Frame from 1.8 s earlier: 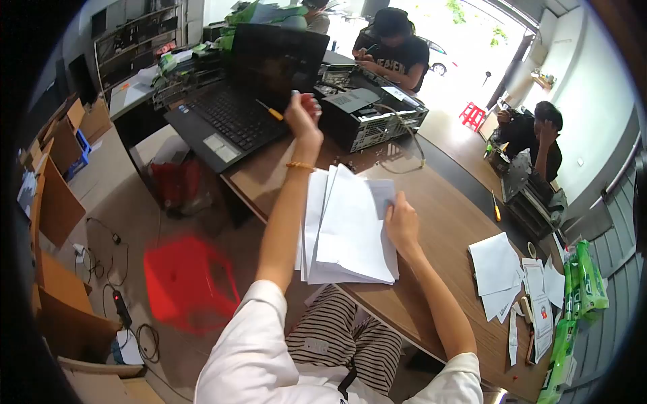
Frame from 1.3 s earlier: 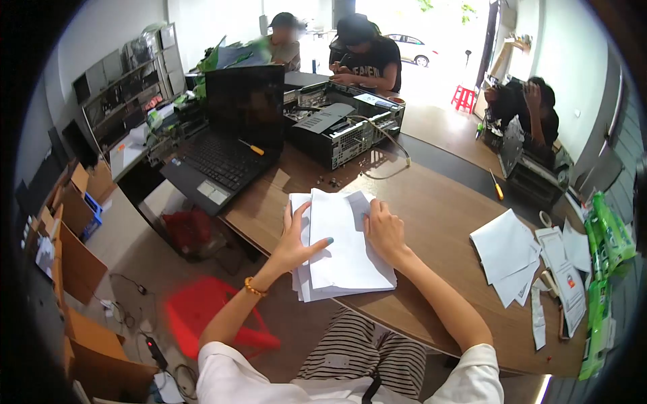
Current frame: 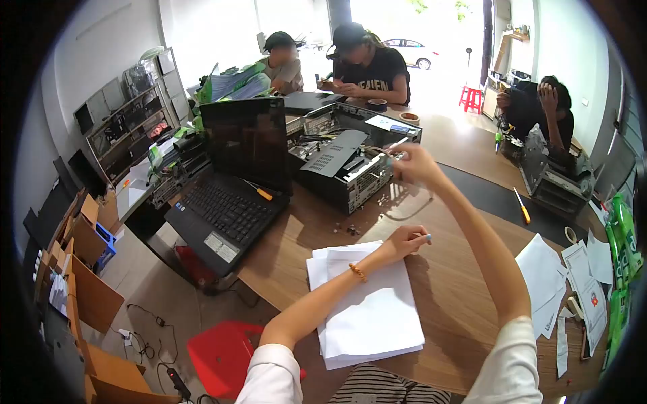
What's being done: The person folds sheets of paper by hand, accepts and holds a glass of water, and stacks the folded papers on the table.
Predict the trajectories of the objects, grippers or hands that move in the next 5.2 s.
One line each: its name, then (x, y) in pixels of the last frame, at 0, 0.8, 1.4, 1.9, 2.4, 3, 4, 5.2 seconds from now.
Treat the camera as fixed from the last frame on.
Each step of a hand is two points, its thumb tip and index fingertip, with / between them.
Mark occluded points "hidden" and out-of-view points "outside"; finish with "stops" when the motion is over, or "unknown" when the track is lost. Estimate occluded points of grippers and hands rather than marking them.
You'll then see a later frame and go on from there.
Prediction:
left hand: (429, 237)/(428, 244) (430, 245)/(429, 250) (426, 245)/(425, 249) (432, 241)/(431, 245) (432, 244)/(429, 249) (430, 248)/(428, 252) (418, 242)/(405, 243) (343, 257)/(329, 250)
right hand: (394, 165)/(385, 153) (459, 162)/(453, 158) (440, 161)/(436, 157) (438, 161)/(433, 156) (465, 127)/(459, 124) unknown

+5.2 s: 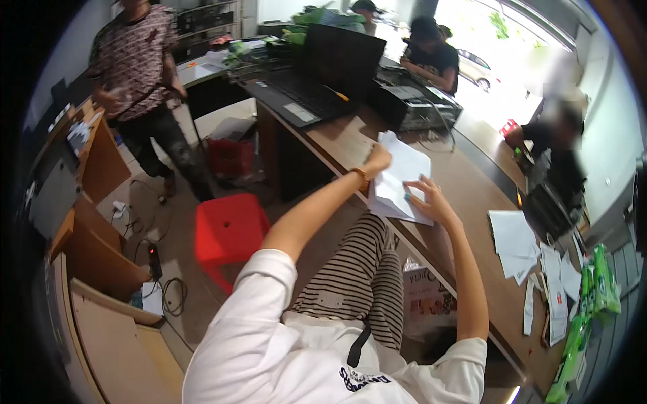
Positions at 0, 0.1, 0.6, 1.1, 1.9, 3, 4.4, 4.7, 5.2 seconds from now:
stack of white paper sheets: (401, 182) (404, 182) (403, 182) (408, 187) (409, 186) (423, 166) (458, 159) stops
clear drinking glass: (118, 100) (118, 100) (118, 100) (118, 100) (118, 100) (118, 100) (459, 269) (433, 302) (418, 317)
left hand: (386, 154)/(375, 148) (392, 156)/(376, 148) (390, 160)/(382, 150) (388, 159)/(384, 153) (391, 162)/(386, 154) (447, 236)/(467, 229) (442, 161)/(426, 159) (451, 171)/(442, 174) (451, 171)/(440, 174)
right hand: (410, 197)/(408, 184) (412, 197)/(410, 186) (420, 196)/(417, 189) (339, 287)/(337, 265) (332, 253)/(330, 249) (374, 292)/(369, 276) (489, 204)/(516, 172) (499, 174)/(524, 141) (484, 177)/(513, 160)

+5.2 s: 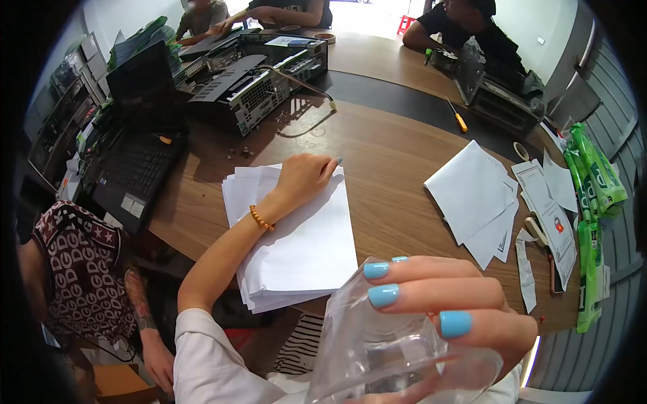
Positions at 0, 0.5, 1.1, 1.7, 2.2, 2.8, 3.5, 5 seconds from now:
clear drinking glass: (389, 348) (393, 345) (402, 342) (407, 338) (412, 334) (419, 331) (428, 327) (172, 179)
right hand: (328, 396)/(440, 318) (377, 381)/(467, 327) (438, 397)/(501, 352) (449, 402)/(518, 341) (438, 401)/(500, 343) (425, 384)/(488, 313) (420, 383)/(495, 308) (154, 211)/(168, 148)

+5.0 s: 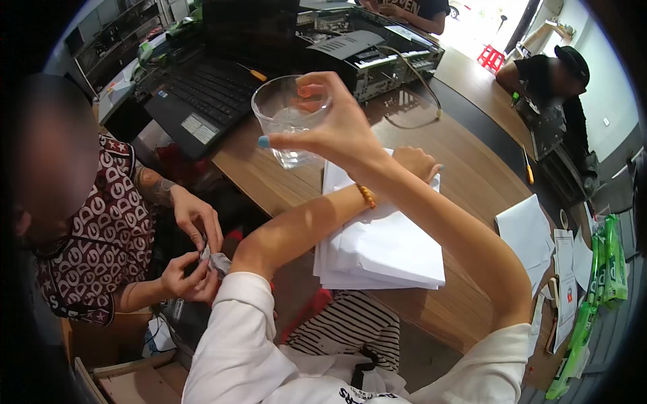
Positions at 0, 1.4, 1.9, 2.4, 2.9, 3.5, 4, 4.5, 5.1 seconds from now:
stack of white paper sheets: (376, 227) (376, 227) (377, 212) stops
clear drinking glass: (292, 119) (252, 116) (252, 116) (252, 116) (252, 116) hidden hidden hidden hidden
left hand: (438, 170)/(422, 174) (440, 174)/(423, 173) (264, 220)/(280, 193) unknown
right hand: (272, 146)/(307, 85) (405, 326)/(413, 291) (397, 334)/(403, 304) (522, 390)/(564, 376) unknown

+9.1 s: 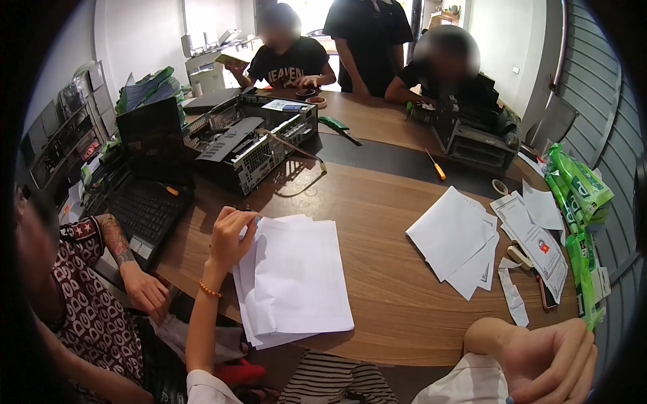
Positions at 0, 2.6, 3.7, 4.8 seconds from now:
left hand: (252, 219)/(257, 218) (212, 400)/(204, 392) outside outside

